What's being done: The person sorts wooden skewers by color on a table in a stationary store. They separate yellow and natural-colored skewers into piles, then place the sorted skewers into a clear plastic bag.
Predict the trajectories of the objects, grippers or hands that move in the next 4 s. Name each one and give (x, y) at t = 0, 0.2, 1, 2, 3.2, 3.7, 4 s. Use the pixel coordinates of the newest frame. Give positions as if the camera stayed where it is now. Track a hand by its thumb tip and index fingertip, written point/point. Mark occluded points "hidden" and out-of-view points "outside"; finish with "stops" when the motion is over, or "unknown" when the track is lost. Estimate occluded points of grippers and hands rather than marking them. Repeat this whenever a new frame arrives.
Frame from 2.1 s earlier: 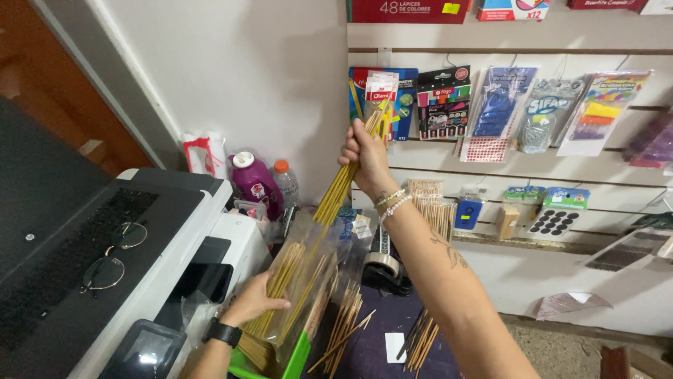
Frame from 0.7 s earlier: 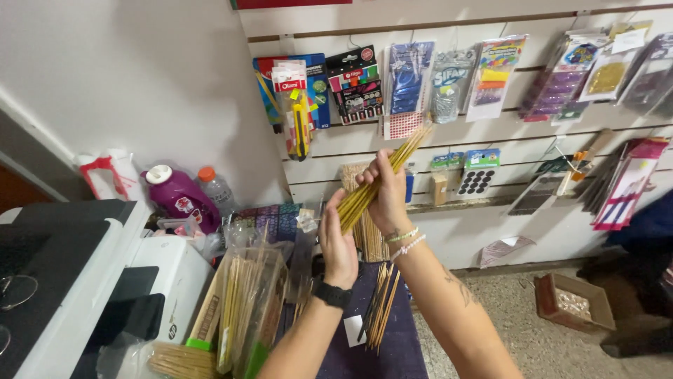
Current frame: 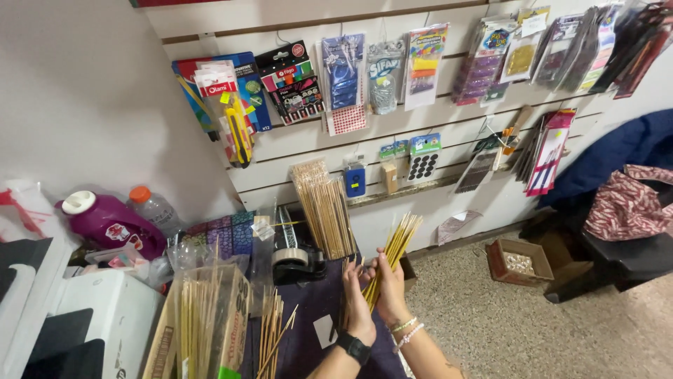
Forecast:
bunch of yellow skewers: (389, 258) (390, 269) (392, 315) (385, 317) (383, 315) stops
left hand: (350, 272)/(354, 262) (362, 270)/(362, 263) (347, 278)/(341, 287) (354, 280)/(352, 286) (369, 294)/(368, 301) (362, 289)/(361, 294) (372, 300)/(372, 306)
right hand: (380, 253)/(377, 250) (378, 268)/(372, 262) (379, 313)/(376, 308) (374, 317)/(373, 310) (371, 311)/(371, 311) (369, 312)/(371, 311) (368, 308)/(368, 306)

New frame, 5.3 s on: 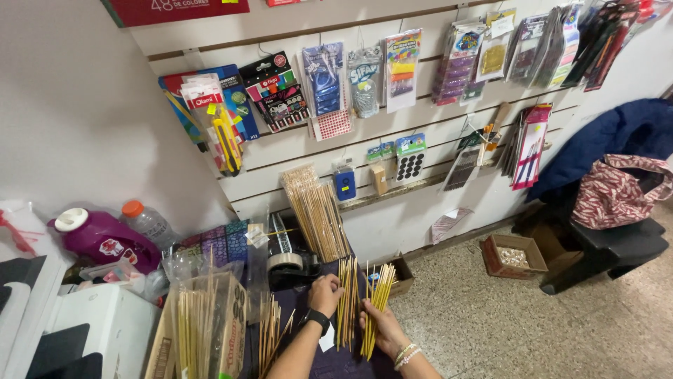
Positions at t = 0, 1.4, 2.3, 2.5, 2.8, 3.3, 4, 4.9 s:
left hand: (343, 287)/(340, 285) (355, 279)/(350, 283) (338, 270)/(338, 274) (364, 278)/(358, 284) (356, 271)/(351, 279) (337, 273)/(337, 280) (345, 273)/(336, 281) (357, 294)/(363, 305)

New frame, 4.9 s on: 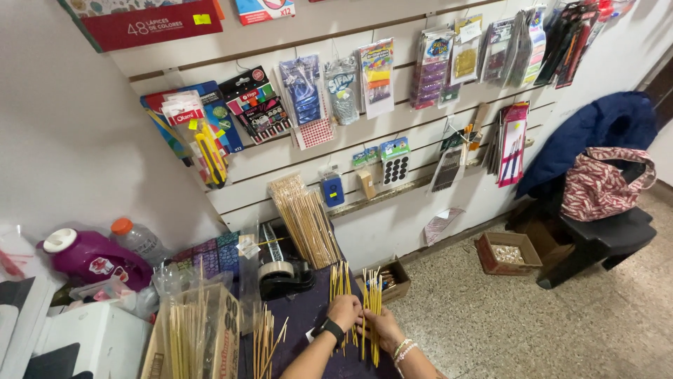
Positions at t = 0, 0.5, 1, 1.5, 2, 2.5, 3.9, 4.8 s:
bunch of yellow skewers: (372, 314) (359, 306) (369, 306) (378, 306) (372, 308) (368, 307) (368, 310) (355, 289)
left hand: (355, 303)/(362, 314) (330, 299)/(336, 301) (347, 301)/(350, 304) (339, 281)/(336, 287) (336, 291)/(331, 284) (340, 281)/(330, 291) (327, 294)/(328, 289) (240, 313)/(239, 303)
right hand: (365, 310)/(365, 308) (355, 311)/(350, 305) (362, 303)/(360, 299) (368, 303)/(367, 302) (364, 306)/(363, 306) (359, 304)/(355, 303) (358, 303)/(353, 303) (343, 282)/(342, 287)

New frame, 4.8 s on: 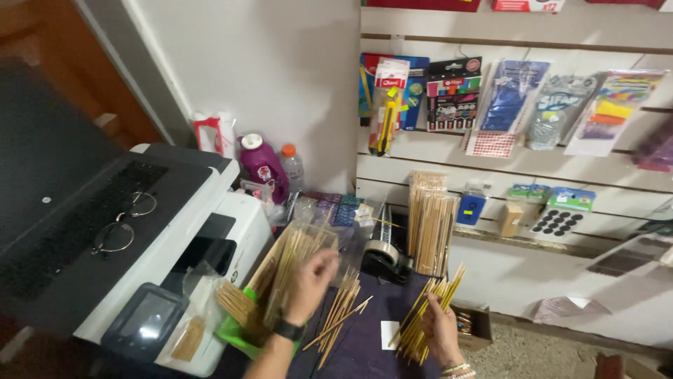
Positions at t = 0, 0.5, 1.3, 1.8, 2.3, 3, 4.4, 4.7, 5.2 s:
bunch of yellow skewers: (440, 307) (439, 298) (335, 189) (384, 148) (334, 121) (280, 171) hidden hidden hidden
clear plastic bag of yellow skewers: (294, 268) (297, 258) (301, 212) (296, 225) (295, 224) (272, 215) (248, 235) (275, 255) (286, 257)
clear plastic bag of natural skewers: hidden hidden (295, 275) (295, 275) (295, 275) (295, 275) (320, 226) (376, 203) (414, 255)
left hand: (336, 263)/(338, 254) (298, 245)/(284, 220) (303, 186)/(290, 147) (298, 187)/(299, 188) (313, 179)/(309, 178) (264, 170)/(260, 166) (234, 191)/(212, 200) (278, 195)/(269, 191) (407, 298)/(407, 257)
right hand: (430, 293)/(427, 297) (428, 287)/(427, 292) (310, 218)/(319, 206) (373, 143)/(366, 153) (317, 118)/(313, 128) (271, 165)/(273, 131) (335, 187)/(343, 180) (385, 170)/(391, 166) (424, 201)/(443, 200)

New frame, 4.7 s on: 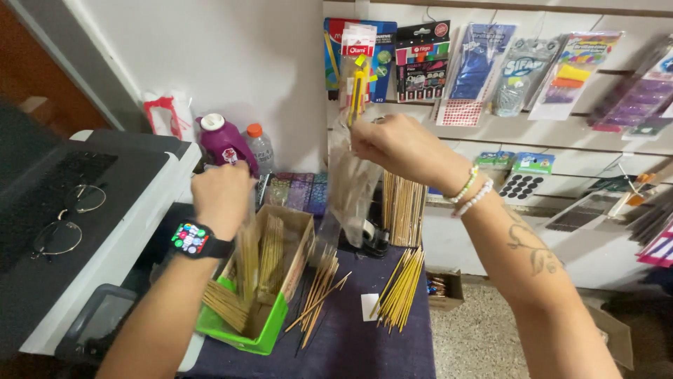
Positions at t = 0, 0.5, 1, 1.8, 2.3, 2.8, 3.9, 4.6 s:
clear plastic bag of natural skewers: (352, 189) (393, 239) (393, 218) (385, 215) (369, 213) (329, 223) (268, 244) (268, 258)
bunch of natural wooden skewers: hidden hidden hidden hidden (355, 185) (364, 137) (410, 186) (388, 252)
left hand: (249, 184)/(239, 180) (387, 279)/(386, 239) (384, 241)/(379, 233) (371, 228)/(370, 215) (351, 240)/(338, 213) (318, 252)/(313, 231) (252, 228)/(240, 209) (401, 258)/(402, 261)
right hand: (360, 154)/(367, 150) (401, 186)/(420, 184) (444, 184)/(407, 192) (413, 169)/(391, 167) (360, 146)/(363, 141) (402, 79)/(406, 73) (444, 140)/(445, 134) (401, 240)/(404, 232)

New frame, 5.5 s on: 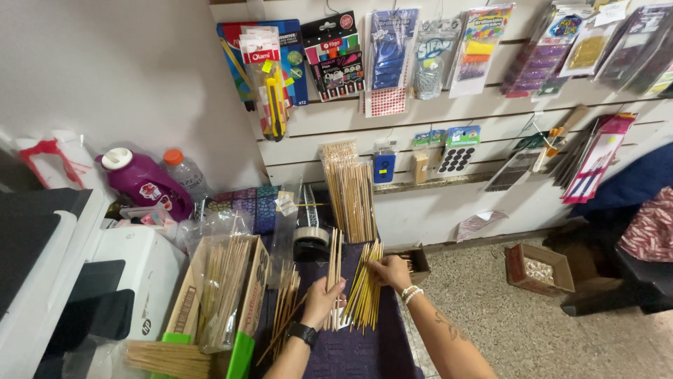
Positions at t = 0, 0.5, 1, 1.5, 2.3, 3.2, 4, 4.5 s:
bunch of natural wooden skewers: (334, 279) (344, 275) (334, 270) (336, 267) (333, 271) (348, 275) (331, 272) (346, 272)
left hand: (344, 283)/(345, 280) (354, 282)/(354, 279) (343, 274)/(343, 275) (344, 274)/(346, 273) (344, 275)/(341, 272) (355, 277)/(359, 272) (339, 275)/(341, 273) (350, 277)/(353, 280)
right hand: (368, 261)/(372, 273) (357, 273)/(355, 276) (370, 260)/(372, 267) (368, 262)/(374, 271) (372, 261)/(379, 255) (360, 261)/(362, 268) (364, 268)/(373, 275) (354, 271)/(350, 274)

